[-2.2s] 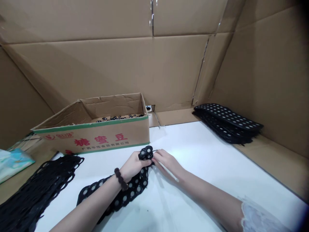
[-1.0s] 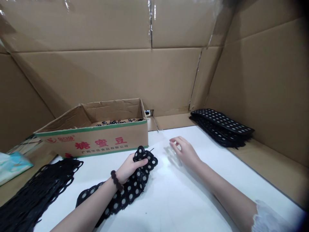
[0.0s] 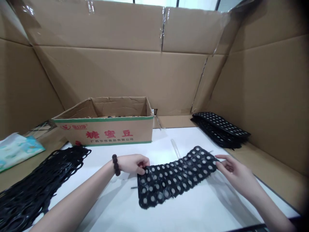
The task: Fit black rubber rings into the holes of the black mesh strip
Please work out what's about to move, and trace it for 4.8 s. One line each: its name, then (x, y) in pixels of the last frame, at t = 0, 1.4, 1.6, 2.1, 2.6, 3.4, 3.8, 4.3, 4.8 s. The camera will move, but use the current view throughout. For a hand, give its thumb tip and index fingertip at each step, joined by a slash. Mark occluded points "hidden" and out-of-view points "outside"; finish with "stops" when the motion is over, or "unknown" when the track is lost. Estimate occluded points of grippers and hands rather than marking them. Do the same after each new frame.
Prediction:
black perforated mesh strip: (175, 179) (173, 171) (175, 168) (162, 178) (164, 178) (164, 180) (165, 180) (166, 178) (162, 174)
black rubber ring: hidden hidden hidden hidden hidden hidden hidden (154, 148) (156, 140)
left hand: (145, 174)/(147, 172) (145, 157)/(147, 149) (147, 157)/(150, 152) (138, 152)/(141, 149) (146, 158)/(153, 153) (149, 159)/(144, 164) (150, 160)/(149, 164) (148, 157)/(145, 163) (147, 154)/(143, 146)
right hand: (216, 162)/(216, 157) (151, 151)/(144, 145) (160, 142)/(157, 135) (151, 150)/(150, 144) (145, 156)/(142, 154) (147, 154)/(148, 162) (148, 155)/(150, 160) (153, 142)/(153, 148) (157, 140)/(156, 145)

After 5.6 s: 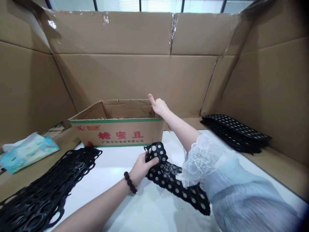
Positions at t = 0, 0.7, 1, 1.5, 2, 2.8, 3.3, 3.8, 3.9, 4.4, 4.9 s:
black perforated mesh strip: (174, 179) (175, 179) (177, 179) (179, 180) (176, 180) (175, 179) (178, 182) (179, 182) (179, 181) (178, 183) (177, 185)
left hand: (158, 158)/(159, 156) (155, 154)/(156, 151) (158, 158)/(159, 154) (162, 161)/(164, 158) (160, 159)/(161, 154) (158, 156)/(159, 153) (160, 160)/(161, 159) (160, 162)/(165, 154) (160, 162)/(165, 155) (160, 163)/(164, 157) (160, 162)/(164, 161)
right hand: (148, 93)/(152, 106) (151, 135)/(148, 133) (159, 153)/(154, 151) (171, 131)/(171, 136) (160, 154)/(161, 157) (146, 114)/(145, 111) (157, 163)/(150, 149) (158, 159)/(150, 152) (158, 158)/(150, 152) (156, 162)/(150, 154) (156, 162)/(157, 158)

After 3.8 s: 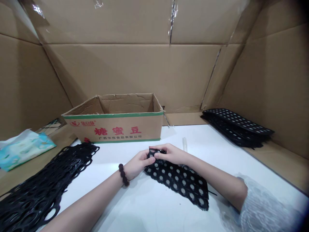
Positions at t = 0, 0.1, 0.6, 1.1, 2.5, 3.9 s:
left hand: (157, 158)/(163, 150) (158, 158)/(163, 151) (158, 159)/(162, 153) (158, 159)/(162, 157) (162, 155)/(162, 157) (152, 150)/(156, 152)
right hand: (156, 155)/(148, 148) (156, 155)/(148, 148) (153, 158)/(148, 150) (154, 158)/(156, 154) (157, 145)/(156, 151) (155, 163)/(146, 148)

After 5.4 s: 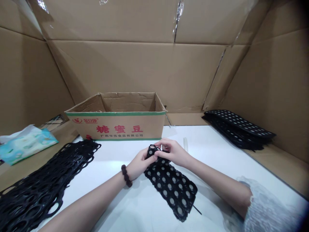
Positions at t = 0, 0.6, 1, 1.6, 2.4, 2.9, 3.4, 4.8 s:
black perforated mesh strip: (169, 180) (169, 182) (170, 184) (172, 184) (171, 182) (169, 180) (167, 180) (163, 176)
black rubber ring: hidden (154, 149) (157, 152) (158, 153) (164, 145) (195, 121) hidden hidden
left hand: (159, 155)/(163, 151) (158, 154)/(162, 156) (161, 158)/(166, 161) (161, 159)/(166, 160) (162, 154)/(165, 156) (158, 150)/(161, 153) (160, 156)/(159, 148) (155, 151)/(156, 147)
right hand: (156, 153)/(153, 148) (158, 147)/(158, 152) (156, 156)/(157, 155) (157, 154)/(159, 157) (162, 143)/(161, 147) (198, 117)/(194, 121) (145, 97)/(148, 102) (147, 121)/(142, 119)

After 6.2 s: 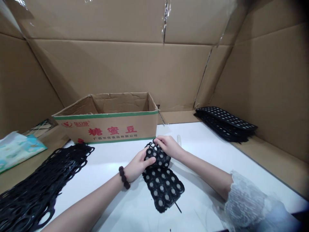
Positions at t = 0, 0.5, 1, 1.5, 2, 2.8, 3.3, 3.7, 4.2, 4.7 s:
black rubber ring: (154, 142) (150, 147) (166, 115) hidden hidden hidden hidden hidden hidden hidden
black rubber ring: hidden hidden hidden hidden hidden (159, 149) (159, 146) (186, 114) hidden hidden
left hand: (158, 157)/(160, 145) (153, 150)/(156, 156) (151, 148)/(152, 153) (154, 156)/(155, 153) (154, 156)/(155, 153) (155, 156)/(156, 154) (156, 155)/(157, 153) (156, 157)/(156, 155) (152, 155)/(154, 149) (154, 155)/(156, 150)
right hand: (155, 140)/(156, 146) (152, 146)/(153, 152) (168, 111)/(163, 116) (145, 100)/(145, 104) (155, 151)/(156, 153) (160, 148)/(160, 156) (159, 145)/(159, 150) (186, 109)/(183, 114) (143, 99)/(145, 104) (147, 154)/(143, 146)

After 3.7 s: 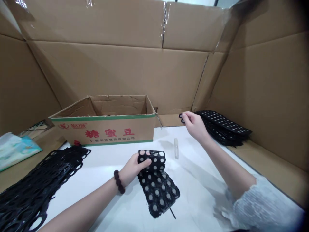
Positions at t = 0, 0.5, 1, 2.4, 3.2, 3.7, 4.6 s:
black perforated mesh strip: (156, 180) (154, 178) (155, 181) (154, 183) (156, 184) (152, 183) (143, 184)
black rubber ring: hidden hidden hidden (146, 156) (174, 119) hidden hidden
left hand: (152, 160)/(153, 158) (148, 158)/(150, 152) (150, 159)/(152, 153) (153, 166)/(155, 166) (151, 157)/(159, 161) (151, 161)/(154, 158) (151, 159)/(153, 152)
right hand: (182, 113)/(179, 118) (140, 102)/(143, 107) (143, 157)/(140, 149) (147, 158)/(145, 157) (171, 115)/(171, 123) (133, 99)/(141, 107) (152, 156)/(150, 150)

